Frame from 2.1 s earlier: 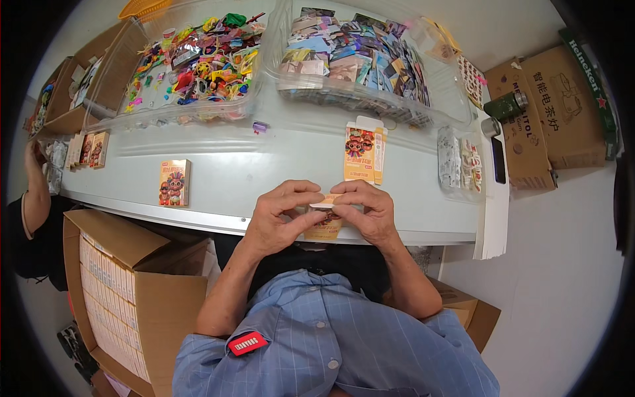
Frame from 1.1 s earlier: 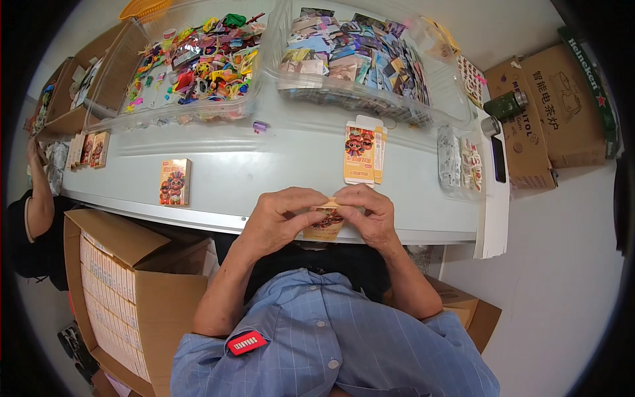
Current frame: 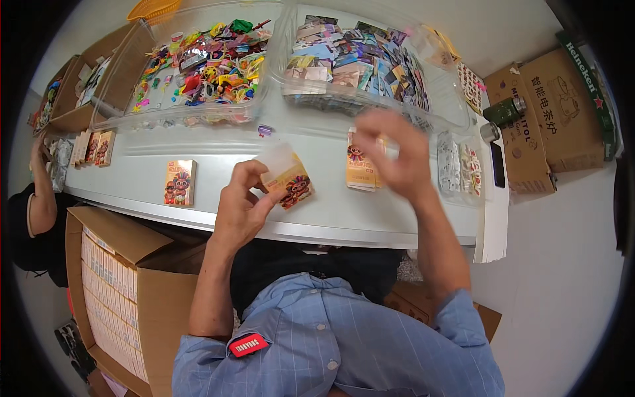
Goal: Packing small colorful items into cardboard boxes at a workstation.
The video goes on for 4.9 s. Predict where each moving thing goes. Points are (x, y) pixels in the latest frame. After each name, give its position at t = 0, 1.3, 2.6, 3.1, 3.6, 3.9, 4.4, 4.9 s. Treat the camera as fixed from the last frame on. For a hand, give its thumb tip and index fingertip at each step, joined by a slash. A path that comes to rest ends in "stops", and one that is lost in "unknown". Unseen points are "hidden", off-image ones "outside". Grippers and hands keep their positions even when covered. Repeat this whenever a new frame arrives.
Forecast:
orange cartoon-printed box: (289, 182) (312, 176) (315, 180) (308, 179) (308, 177) (306, 179) (311, 178) (312, 182)
picture card: hidden (355, 42) (314, 159) (307, 169) (307, 166) (306, 167) (311, 168) hidden
small yellow-backed sticker: hidden hidden hidden hidden hidden (471, 159) (471, 145) hidden
left hand: (282, 191)/(267, 171) (304, 194)/(289, 171) (303, 193)/(290, 164) (296, 196)/(282, 166) (297, 195)/(282, 163) (297, 194)/(282, 163) (301, 196)/(287, 164) (302, 201)/(293, 170)
right hand: (353, 145)/(353, 125) (366, 45)/(365, 27) (332, 155)/(324, 141) (419, 156)/(419, 147) (469, 157)/(470, 148) (471, 155)/(470, 152) (476, 147)/(473, 144) (322, 192)/(315, 179)

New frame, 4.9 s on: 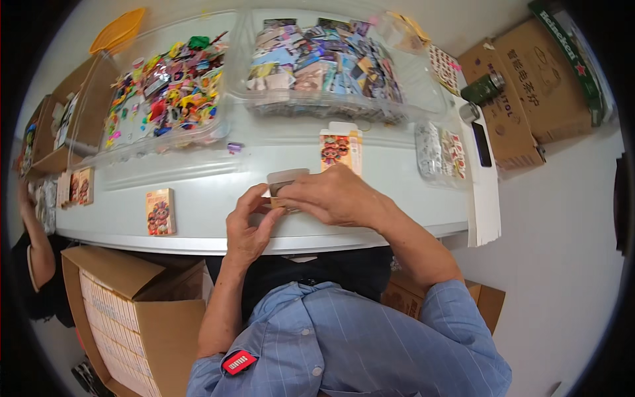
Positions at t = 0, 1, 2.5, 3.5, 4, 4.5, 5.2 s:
orange cartoon-printed box: (287, 193) (284, 190) (283, 189) (277, 182) (272, 176) stops
small white label: hidden hidden (447, 141) (452, 144) (454, 150) (449, 162) (461, 213)
left hand: (280, 213)/(265, 185) (275, 210)/(255, 180) (275, 209)/(255, 178) (271, 200)/(245, 167) (318, 196)/(300, 163) (442, 160)/(440, 164) (395, 240)/(414, 224)
right hand: (296, 204)/(287, 192) (434, 158)/(435, 154) (455, 140)/(451, 146) (459, 143)/(457, 149) (462, 149)/(459, 154) (460, 157)/(455, 161) (467, 216)/(463, 216)

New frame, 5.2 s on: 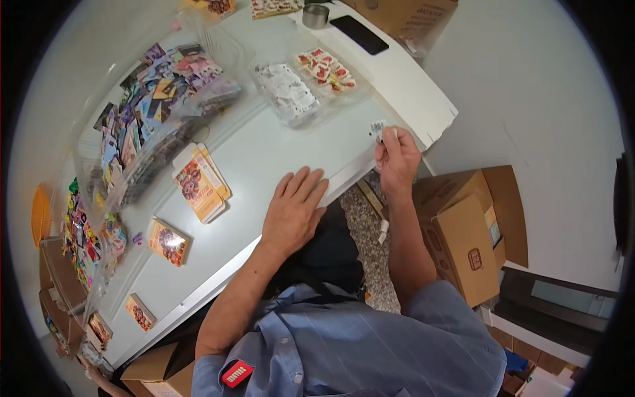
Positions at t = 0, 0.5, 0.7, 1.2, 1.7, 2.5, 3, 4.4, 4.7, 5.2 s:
orange cartoon-printed box: (169, 241) (169, 241) (178, 235) (185, 239) (196, 238) (199, 237) (198, 237) (202, 257) (203, 253) (199, 250)
small white label: (378, 129) (314, 157) (238, 204) (209, 246) hidden hidden hidden hidden hidden hidden
left hand: (320, 209)/(326, 181) (162, 254)/(152, 256) (170, 237)/(158, 250) (186, 249)/(175, 243) (201, 257)/(190, 247) (204, 256)/(194, 245) (202, 255)/(198, 255) (200, 279)/(190, 269) stops
right hand: (387, 129)/(383, 131) (321, 152)/(317, 153) (243, 196)/(239, 197) (211, 238)/(207, 241) (185, 239)/(177, 236) (211, 199)/(208, 198) (158, 205)/(157, 203) (88, 238)/(88, 234) (111, 212)/(113, 207) (113, 209)/(112, 206)

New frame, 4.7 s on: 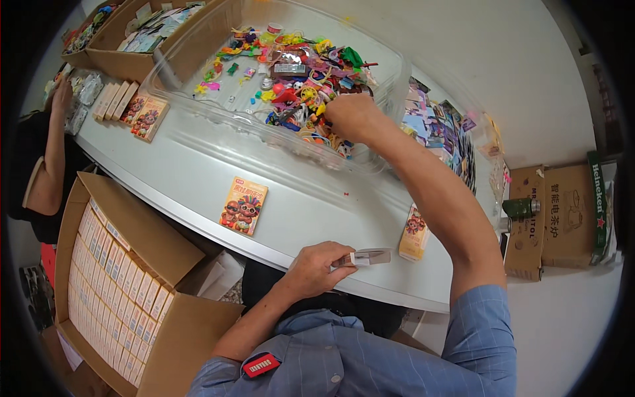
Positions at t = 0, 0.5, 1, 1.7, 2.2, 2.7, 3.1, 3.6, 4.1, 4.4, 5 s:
orange cartoon-printed box: (367, 258) (367, 254) (366, 244) (364, 245) (371, 248) (371, 252) (374, 253) (374, 251) (379, 244) (381, 242) (370, 272)
small purple toy: hidden hidden (429, 182) (396, 246) hidden hidden hidden hidden hidden hidden hidden
left hand: (352, 270)/(353, 254) (352, 267)/(354, 252) (352, 261)/(352, 248) (352, 260)/(345, 252) (353, 260)/(346, 251) (350, 261)/(354, 243) (353, 252)/(356, 237) (352, 243)/(356, 236) (354, 240)/(361, 231) (355, 241)/(366, 233) (351, 257)/(366, 251)
right hand: (341, 121)/(341, 120) (343, 123)/(342, 118) (401, 185)/(397, 179) (381, 255)/(378, 241) (390, 247)/(393, 234) (386, 246)/(376, 238) (381, 248)/(373, 242) (380, 245)/(372, 237) (378, 248)/(380, 237) (380, 247)/(380, 239) (375, 263)/(377, 251)

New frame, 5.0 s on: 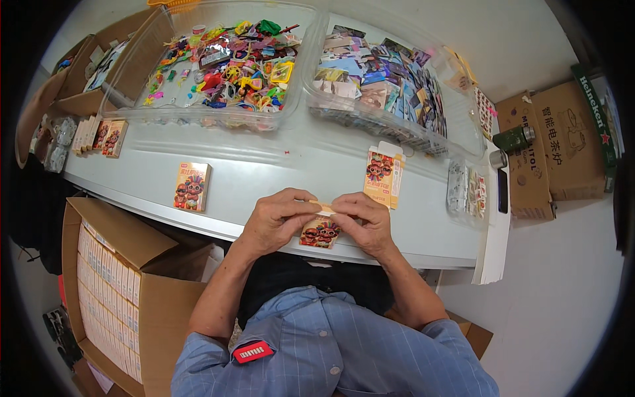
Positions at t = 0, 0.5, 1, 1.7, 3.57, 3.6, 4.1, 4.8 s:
orange cartoon-printed box: (320, 226) (321, 230) (321, 232) (322, 233) (190, 179) stops
orange cartoon-printed box: (380, 174) (380, 174) (380, 174) (380, 174) (374, 160) (374, 159) (376, 155) (364, 146)
left hand: (306, 216)/(318, 207) (317, 219)/(318, 211) (320, 217)/(320, 215) (316, 226)/(322, 213) (350, 160)/(340, 158) (349, 158)/(340, 157) (341, 151)/(336, 145) (351, 148)/(341, 147)
right hand: (336, 219)/(333, 205) (336, 225)/(335, 213) (338, 227)/(334, 215) (342, 228)/(336, 217) (365, 167)/(393, 155) (365, 165)/(392, 154) (369, 164)/(382, 156) (371, 168)/(378, 159)

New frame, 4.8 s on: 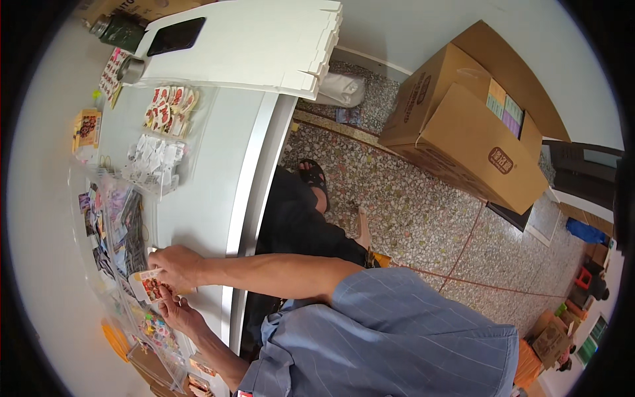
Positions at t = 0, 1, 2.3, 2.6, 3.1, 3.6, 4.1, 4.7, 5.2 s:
orange cartoon-printed box: (153, 286) (164, 304) (195, 312) (201, 311) (199, 315) (207, 324) (206, 324) (206, 328) (208, 331)
left hand: (158, 291)/(162, 290) (159, 313)/(158, 301) (193, 308)/(183, 306) (203, 308)/(186, 306) (210, 310)/(190, 305) (224, 316)/(206, 314) (212, 318)/(201, 311) (213, 324)/(205, 319) (214, 326)/(207, 322)
right hand: (164, 281)/(158, 269) (155, 278)/(150, 266) (200, 306)/(211, 303) (199, 298)/(190, 289) (203, 303)/(181, 292) (213, 311)/(198, 308) (206, 307)/(198, 304) (206, 322)/(201, 318) (211, 322)/(201, 321)

